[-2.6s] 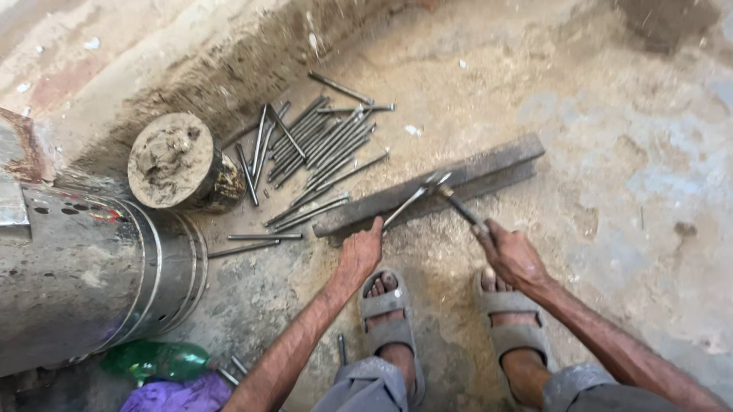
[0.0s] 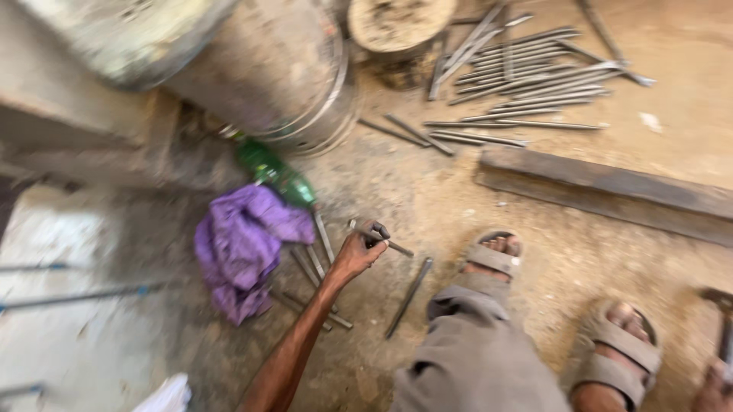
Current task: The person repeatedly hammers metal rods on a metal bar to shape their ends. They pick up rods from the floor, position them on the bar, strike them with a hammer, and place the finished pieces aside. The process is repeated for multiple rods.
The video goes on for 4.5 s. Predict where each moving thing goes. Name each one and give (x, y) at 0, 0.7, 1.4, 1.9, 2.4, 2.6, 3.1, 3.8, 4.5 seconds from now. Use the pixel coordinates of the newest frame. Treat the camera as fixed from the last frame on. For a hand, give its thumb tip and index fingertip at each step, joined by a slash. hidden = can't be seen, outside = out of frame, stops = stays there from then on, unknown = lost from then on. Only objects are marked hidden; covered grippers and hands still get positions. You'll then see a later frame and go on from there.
hammer: hidden (697, 347) (696, 350) (673, 271) (640, 222) (633, 223) outside (651, 213) (668, 210)
steel rod: (383, 239) (573, 223) (587, 250) (556, 208) (556, 197) (559, 197) (557, 196) (557, 192) (550, 195)
left hand: (388, 243)/(382, 236) (572, 219)/(591, 224) (540, 252)/(541, 245) (522, 211)/(519, 200) (524, 200)/(517, 200) (526, 201)/(520, 201) (524, 202)/(519, 202) (519, 206)/(522, 192) (503, 202)/(512, 194)

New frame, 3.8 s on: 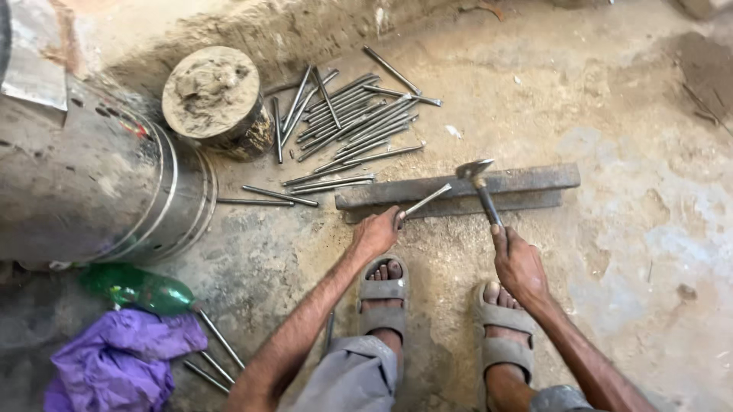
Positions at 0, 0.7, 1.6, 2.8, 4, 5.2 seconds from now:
hammer: (484, 197) (493, 192) (547, 142) (471, 212) (451, 219) (449, 214)
steel rod: (421, 203) (419, 206) (420, 205) (406, 250) (396, 207) (396, 210)
left hand: (399, 224)/(396, 212) (386, 225)/(390, 216) (390, 225)/(395, 212) (395, 259)/(395, 247) (368, 215)/(368, 214) (372, 220)/(376, 211)
right hand: (494, 232)/(499, 244) (501, 230)/(500, 243) (548, 213)/(538, 230) (483, 240)/(490, 254) (464, 243)/(468, 259) (462, 239)/(472, 252)

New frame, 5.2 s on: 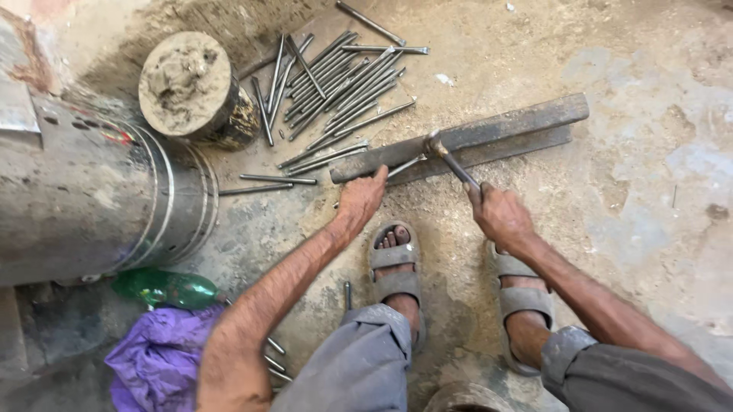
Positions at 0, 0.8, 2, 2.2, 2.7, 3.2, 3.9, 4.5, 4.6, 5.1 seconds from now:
hammer: (452, 164) (462, 163) (455, 150) (465, 141) (471, 158) (470, 160) (477, 156) (505, 125) (488, 139) (468, 159)
steel rod: (399, 169) (398, 180) (403, 161) (409, 157) (399, 226) (401, 199) (425, 167) (418, 163) stops
left hand: (376, 184)/(379, 173) (391, 195)/(386, 191) (381, 174)/(383, 167) (388, 181)/(389, 170) (403, 225)/(402, 216) (400, 208)/(396, 202) (413, 183)/(410, 190) (406, 178)/(403, 186) stops
right hand: (468, 188)/(482, 199) (476, 184)/(482, 201) (469, 176)/(482, 190) (485, 173)/(491, 183) (484, 183)/(493, 195) (483, 185)/(488, 200) (493, 186)/(495, 199) (516, 165)/(508, 168) (501, 169)/(497, 178) (485, 181)/(500, 189)

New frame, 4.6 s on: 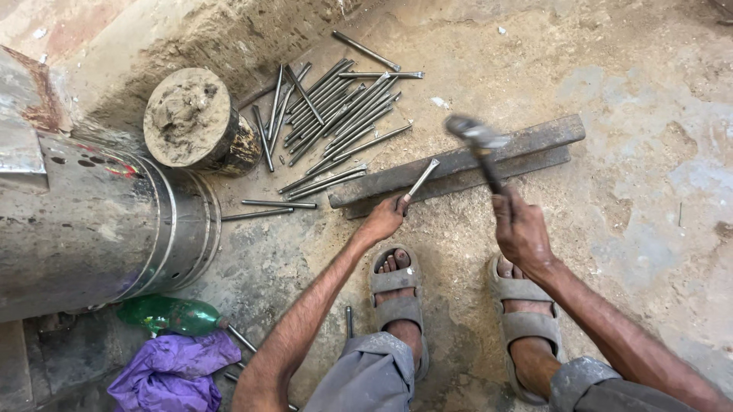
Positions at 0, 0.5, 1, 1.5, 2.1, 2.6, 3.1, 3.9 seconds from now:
hammer: (486, 162) (467, 181) (473, 177) (502, 167) (485, 178) (466, 185) (480, 180) (522, 177)
steel rod: (418, 184) (417, 184) (420, 182) (421, 187) (420, 184) (416, 188) (422, 185) (310, 82)
left hand: (408, 197)/(406, 202) (409, 197)/(409, 204) (412, 191)/(409, 198) (403, 207)/(398, 203) (400, 205)/(399, 199) (401, 206)/(401, 197) (402, 204)/(400, 197) (311, 169)/(277, 149)
right hand: (499, 193)/(497, 201) (485, 204)/(501, 210) (490, 203)/(500, 219) (517, 200)/(520, 223) (499, 208)/(499, 206) (485, 213)/(499, 230) (500, 209)/(508, 225) (530, 203)/(537, 225)

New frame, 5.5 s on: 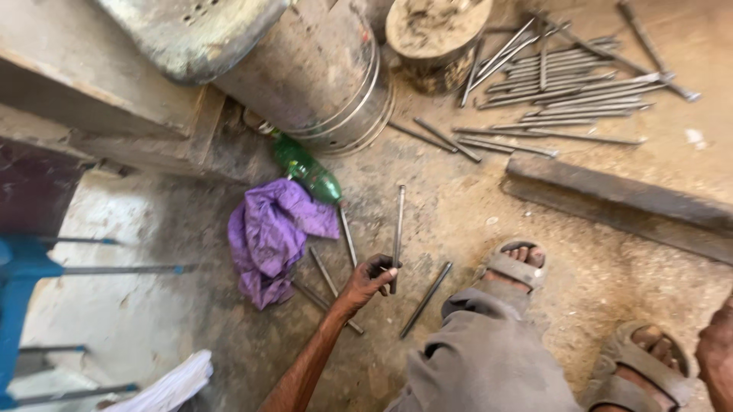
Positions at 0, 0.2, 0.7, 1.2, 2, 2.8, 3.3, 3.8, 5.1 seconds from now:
hammer: hidden outside (674, 290) (662, 292) (684, 274) outside outside (701, 238) (662, 249)
steel rod: (397, 238) (439, 219) (580, 205) (592, 234) (561, 205) (572, 210) (573, 212) (570, 209) (582, 211)
left hand: (395, 271)/(397, 268) (431, 255)/(434, 249) (572, 190)/(588, 177) (594, 234)/(593, 202) (528, 210)/(522, 203) (538, 216)/(531, 211) (537, 217)/(529, 214) (539, 221)/(538, 206) (543, 214)/(537, 209)
right hand: (723, 298)/(703, 330) (716, 302)/(698, 333) (671, 320)/(665, 334) (661, 321)/(649, 340) (683, 317)/(661, 335) outside outside (694, 282)/(682, 298) (659, 284)/(652, 300)

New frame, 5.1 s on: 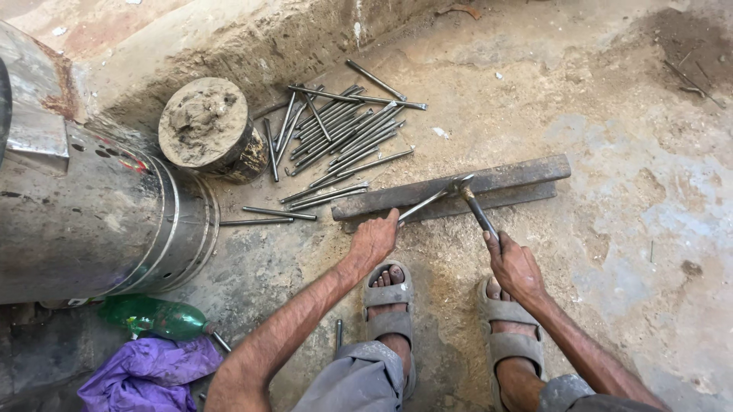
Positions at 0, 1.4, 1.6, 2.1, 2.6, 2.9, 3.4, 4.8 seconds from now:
hammer: (475, 207) (522, 125) (473, 207) (471, 209) (470, 211) (469, 206) (507, 157) (498, 192)
steel rod: (418, 207) (418, 205) (417, 207) (408, 255) (410, 214) (415, 208) stops
left hand: (395, 225)/(389, 223) (394, 224)/(391, 221) (393, 222)/(392, 219) (401, 263)/(398, 257) (394, 238)/(389, 241) (396, 233)/(390, 232) stops
right hand: (488, 234)/(494, 245) (524, 196)/(519, 214) (489, 223)/(497, 233) (483, 234)/(492, 247) (481, 236)/(486, 257) (484, 236)/(487, 249) (511, 204)/(500, 209) (504, 228)/(499, 237)

